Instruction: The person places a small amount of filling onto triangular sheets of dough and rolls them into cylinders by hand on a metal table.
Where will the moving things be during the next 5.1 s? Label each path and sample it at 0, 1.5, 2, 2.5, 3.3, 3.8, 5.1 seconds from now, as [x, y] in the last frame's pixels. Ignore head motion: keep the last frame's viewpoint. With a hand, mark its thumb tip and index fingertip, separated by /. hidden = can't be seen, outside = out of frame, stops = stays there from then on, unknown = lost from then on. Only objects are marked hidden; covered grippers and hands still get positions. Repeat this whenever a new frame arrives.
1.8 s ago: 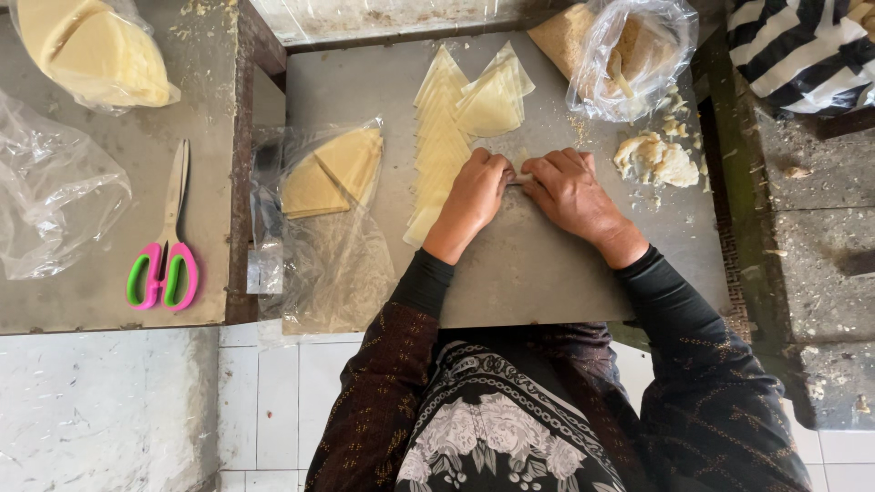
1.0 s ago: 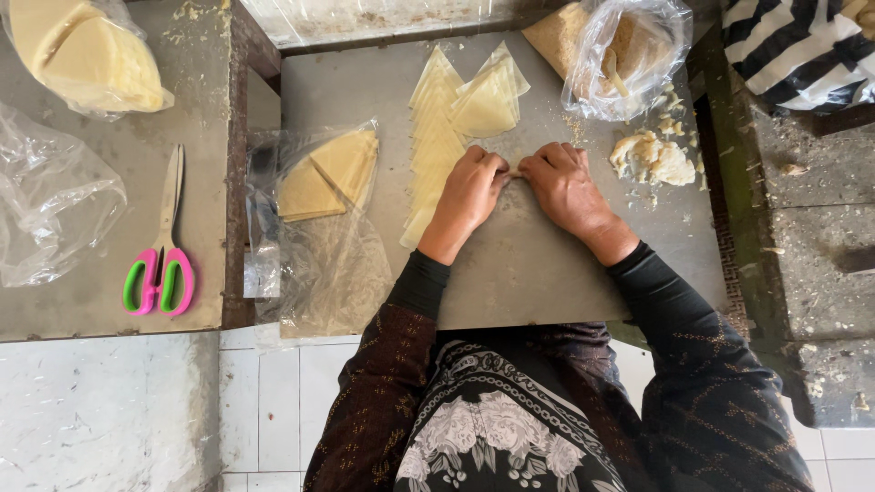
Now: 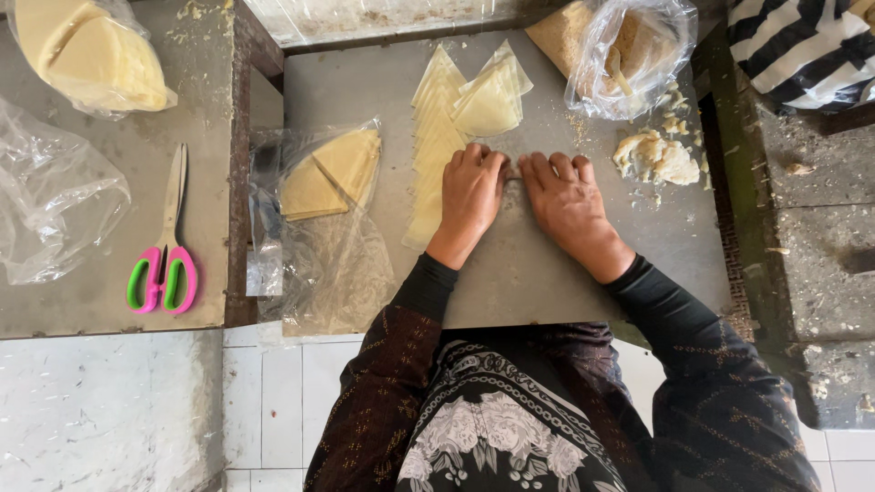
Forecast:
triangular dough wrapper: hidden hidden [490, 97] [491, 98] [533, 119] [524, 169] [524, 173]
small plastic spoon: [618, 75] [618, 75] [618, 75] [618, 75] [618, 75] [618, 75] [642, 62]
left hand: [505, 169]/[505, 163] [460, 136]/[456, 120] [446, 134]/[444, 115] [464, 145]/[463, 120] [482, 148]/[485, 142] [505, 178]/[496, 158] [498, 180]/[494, 168]

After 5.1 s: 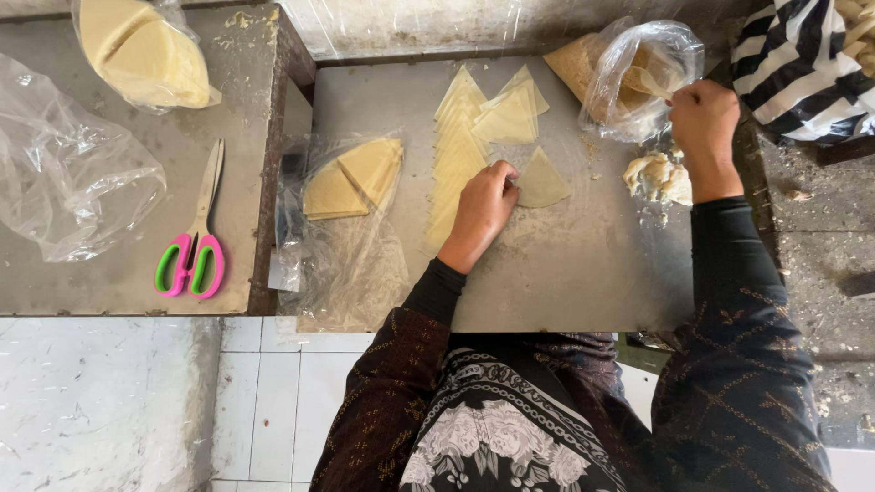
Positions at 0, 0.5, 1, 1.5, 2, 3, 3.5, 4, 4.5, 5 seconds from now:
small plastic spoon: [654, 87] [636, 137] [550, 179] [557, 172] [669, 101] [637, 100] stops
right hand: [684, 95]/[676, 95] [666, 145]/[658, 143] [588, 186]/[584, 182] [594, 180]/[590, 173] [699, 120]/[690, 119] [566, 198]/[562, 189] [568, 189]/[562, 181] [566, 195]/[558, 188] [554, 186]/[553, 167] [543, 193]/[541, 184]

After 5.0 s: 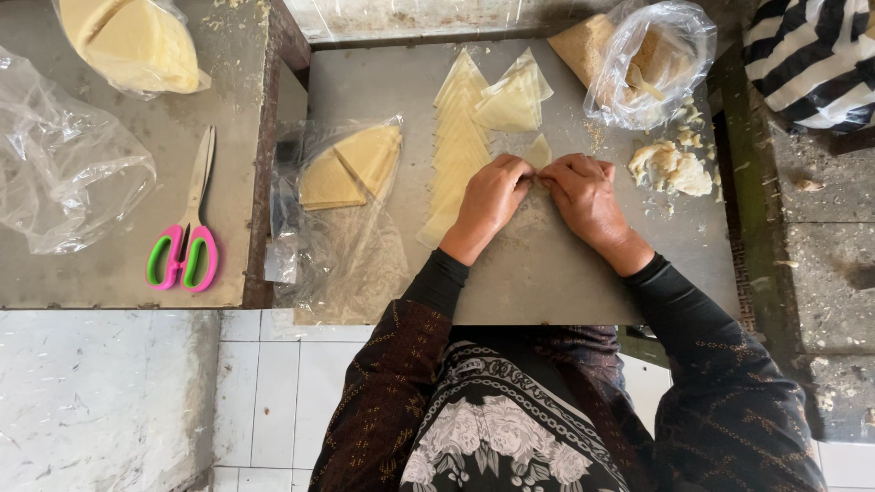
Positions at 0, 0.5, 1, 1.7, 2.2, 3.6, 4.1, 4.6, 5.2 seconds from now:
left hand: [528, 181]/[528, 171] [534, 191]/[532, 173] [538, 184]/[532, 180] [532, 190]/[527, 178] [531, 179]/[524, 177] [530, 171]/[523, 167] [518, 175]/[519, 172] [519, 165]/[521, 153] [536, 172]/[535, 161]
right hand: [546, 183]/[544, 174] [547, 188]/[544, 170] [550, 184]/[547, 176] [546, 192]/[544, 184] [543, 189]/[542, 179] [548, 175]/[545, 164] [555, 189]/[544, 168] [561, 167]/[536, 134] [553, 176]/[549, 164]

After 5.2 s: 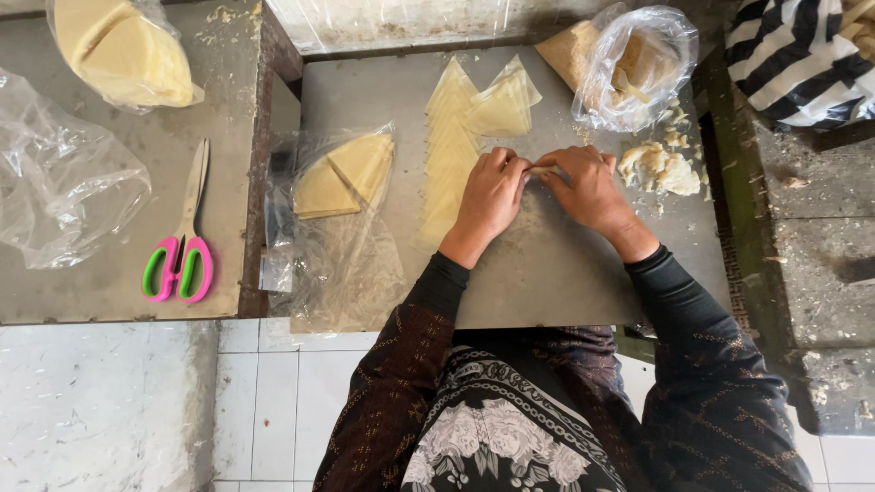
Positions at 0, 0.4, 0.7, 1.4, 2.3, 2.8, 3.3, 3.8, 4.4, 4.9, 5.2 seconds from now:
triangular dough wrapper: hidden hidden hidden hidden [579, 117] [539, 172] [534, 187] stops
small plastic spoon: [630, 89] [630, 89] [630, 89] [630, 89] [630, 89] [630, 89] [630, 89] [632, 70] [646, 78] [582, 167] [551, 191]
left hand: [527, 175]/[525, 164] [512, 155]/[508, 137] [465, 135]/[463, 116] [454, 134]/[453, 114] [493, 148]/[493, 135] [503, 166]/[507, 168] [518, 189]/[508, 171] [519, 198]/[510, 178] [516, 195]/[508, 180] [510, 192]/[504, 181] [508, 192]/[502, 180]
right hand: [544, 178]/[539, 167] [779, 42]/[775, 41] [809, 26]/[824, 14] [481, 136]/[470, 119] [595, 82]/[603, 65] [522, 210]/[512, 191] [632, 102]/[636, 90] [652, 80]/[654, 89] [679, 87]/[675, 89] [619, 176]/[610, 172] [586, 203]/[580, 190]

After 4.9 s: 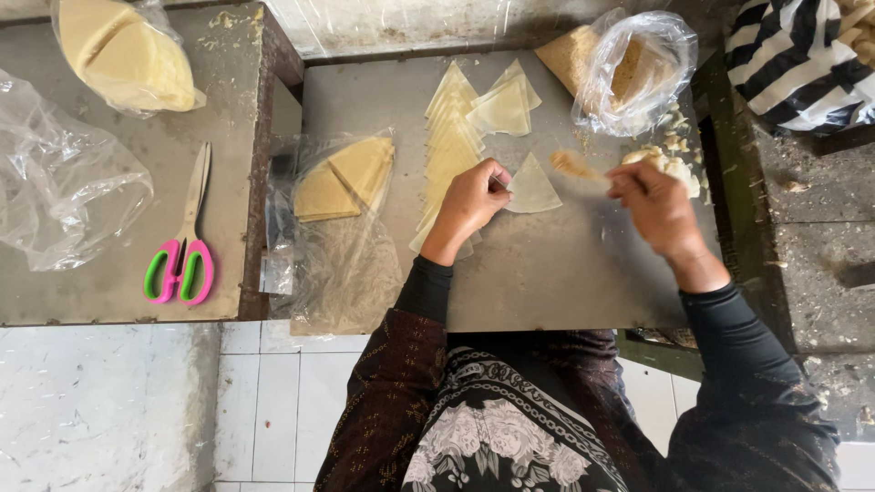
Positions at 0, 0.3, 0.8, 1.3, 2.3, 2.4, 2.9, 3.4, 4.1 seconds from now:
small plastic spoon: [582, 169] [551, 194] [542, 190] [544, 185] [623, 90] stops
right hand: [619, 179]/[610, 175] [586, 206]/[580, 193] [588, 208]/[572, 190] [587, 205]/[572, 186] [589, 182]/[589, 170] [566, 210]/[562, 196] [563, 207]/[563, 195] [559, 201]/[560, 193] [545, 198]/[543, 187]

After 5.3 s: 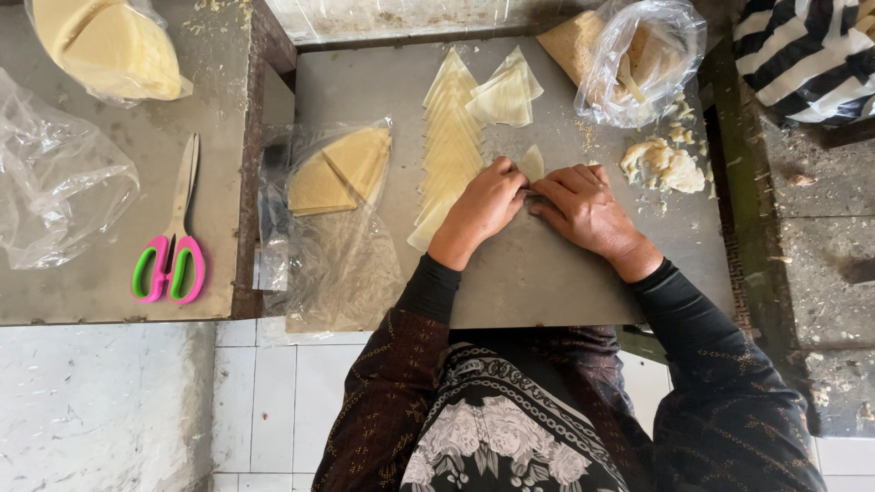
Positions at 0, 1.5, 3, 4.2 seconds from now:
left hand: [526, 196]/[524, 186] [527, 192]/[524, 176] [526, 170]/[518, 166] [518, 187]/[518, 181]
right hand: [539, 206]/[537, 188] [538, 193]/[537, 185] [541, 183]/[542, 174] [551, 197]/[546, 180]

